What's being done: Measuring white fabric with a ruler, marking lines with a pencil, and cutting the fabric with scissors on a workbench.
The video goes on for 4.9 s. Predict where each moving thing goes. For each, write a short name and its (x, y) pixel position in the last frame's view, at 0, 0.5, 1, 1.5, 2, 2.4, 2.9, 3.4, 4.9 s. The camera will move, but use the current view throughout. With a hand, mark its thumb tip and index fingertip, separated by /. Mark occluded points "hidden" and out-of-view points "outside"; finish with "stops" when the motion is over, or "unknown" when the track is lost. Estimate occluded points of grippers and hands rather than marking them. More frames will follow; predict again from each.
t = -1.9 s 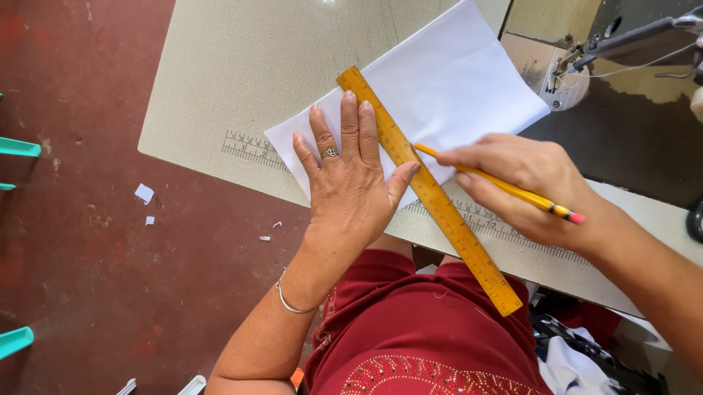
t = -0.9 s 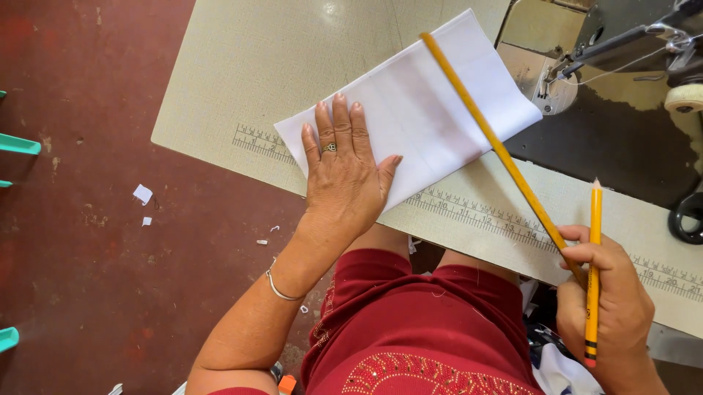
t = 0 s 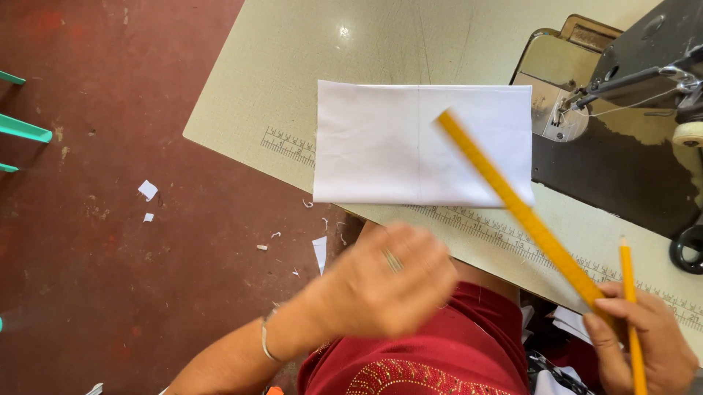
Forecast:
yellow wooden ruler: (529, 222) (400, 150) (290, 130) (293, 130) (302, 131) stops
yellow pencil: (633, 324) (496, 325) (601, 293) (599, 288) (601, 282) (601, 282) (590, 290) (591, 287) (592, 282)
left hand: (444, 280)/(443, 271) (424, 248)/(442, 242) (261, 124)/(286, 117) stops
right hand: (591, 319)/(601, 301) (462, 332)/(472, 321) (565, 271)/(576, 269) (565, 268)/(577, 268) (564, 274)/(576, 269) (565, 274)/(577, 267) (555, 267)/(568, 267) stops

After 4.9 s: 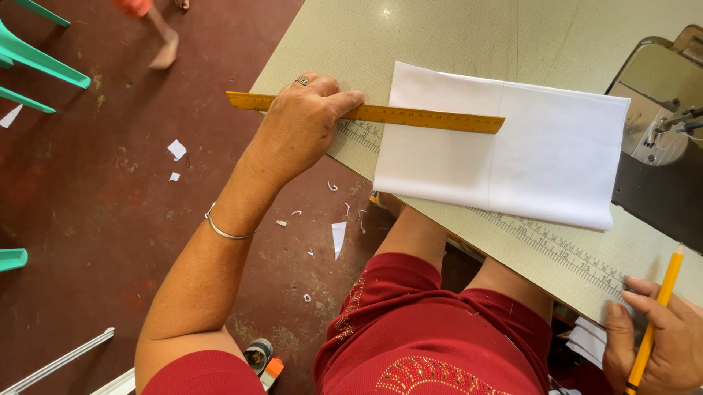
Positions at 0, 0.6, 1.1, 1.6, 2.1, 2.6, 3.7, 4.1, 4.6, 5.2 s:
yellow wooden ruler: (367, 113) (362, 111) (435, 121) (479, 126) stops
yellow pencil: (656, 319) (655, 321) (680, 325) (687, 326) (685, 323) (678, 322) (681, 321) (682, 320) (671, 321) (674, 322)
left hand: (328, 104)/(357, 101) (325, 103)/(356, 99) (395, 110)/(424, 107) (431, 117)/(468, 117) (434, 117)/(470, 115) (428, 122)/(466, 116) (427, 119)/(466, 115) (429, 117)/(467, 115) (426, 120)/(463, 114) (431, 116)/(462, 114)

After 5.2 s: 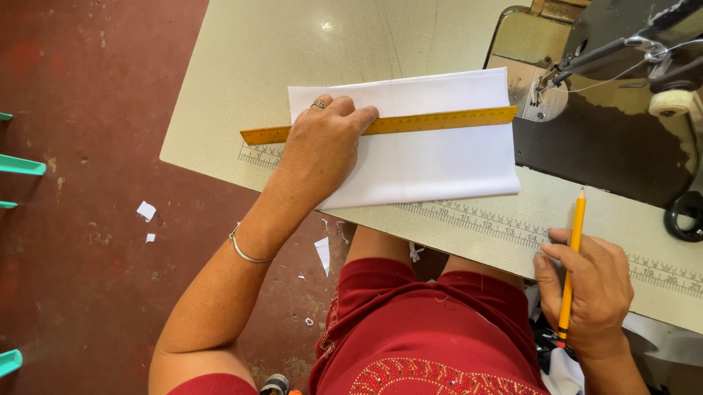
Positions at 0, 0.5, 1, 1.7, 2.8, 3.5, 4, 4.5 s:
yellow wooden ruler: (380, 126) (378, 127) (376, 128) (360, 126) (278, 62) (319, 99) stops
yellow pencil: (571, 267) (573, 266) (522, 244) (450, 188) (647, 234) (631, 182) stops
black-handled scissors: (690, 203) (690, 203) (690, 203) (690, 203) (690, 203) (690, 203) (657, 237) (640, 256)
left hand: (338, 127)/(367, 118) (336, 125)/(365, 125) (341, 126)/(367, 124) (365, 125)/(375, 113) (275, 69)/(298, 33) (395, 125)/(386, 80) (424, 159)/(407, 104) (438, 198)/(421, 136)
right hand: (541, 250)/(549, 249) (544, 250)/(550, 249) (485, 216)/(484, 204) (426, 166)/(423, 156) (634, 238)/(626, 235) (630, 213)/(646, 170) unknown

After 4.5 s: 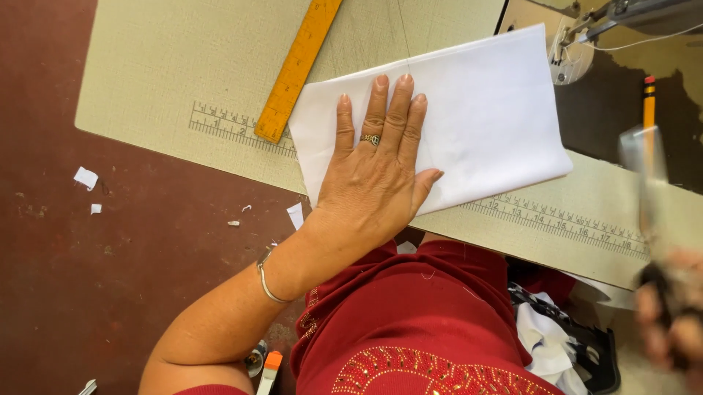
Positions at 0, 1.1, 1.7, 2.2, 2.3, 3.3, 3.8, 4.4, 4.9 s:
black-handled scissors: (657, 236) (461, 228) (463, 223) (464, 226) (466, 229) hidden hidden (466, 259) (472, 222)
left hand: (439, 171)/(423, 95) (443, 169)/(417, 90) (443, 167)/(417, 89) (441, 167)/(418, 87) (441, 166)/(417, 88) (443, 165)/(421, 93) stops
right hand: (636, 272)/(625, 338) (501, 325)/(487, 269) (498, 321)/(485, 265) (498, 325)/(487, 268) (499, 325)/(488, 271) unknown

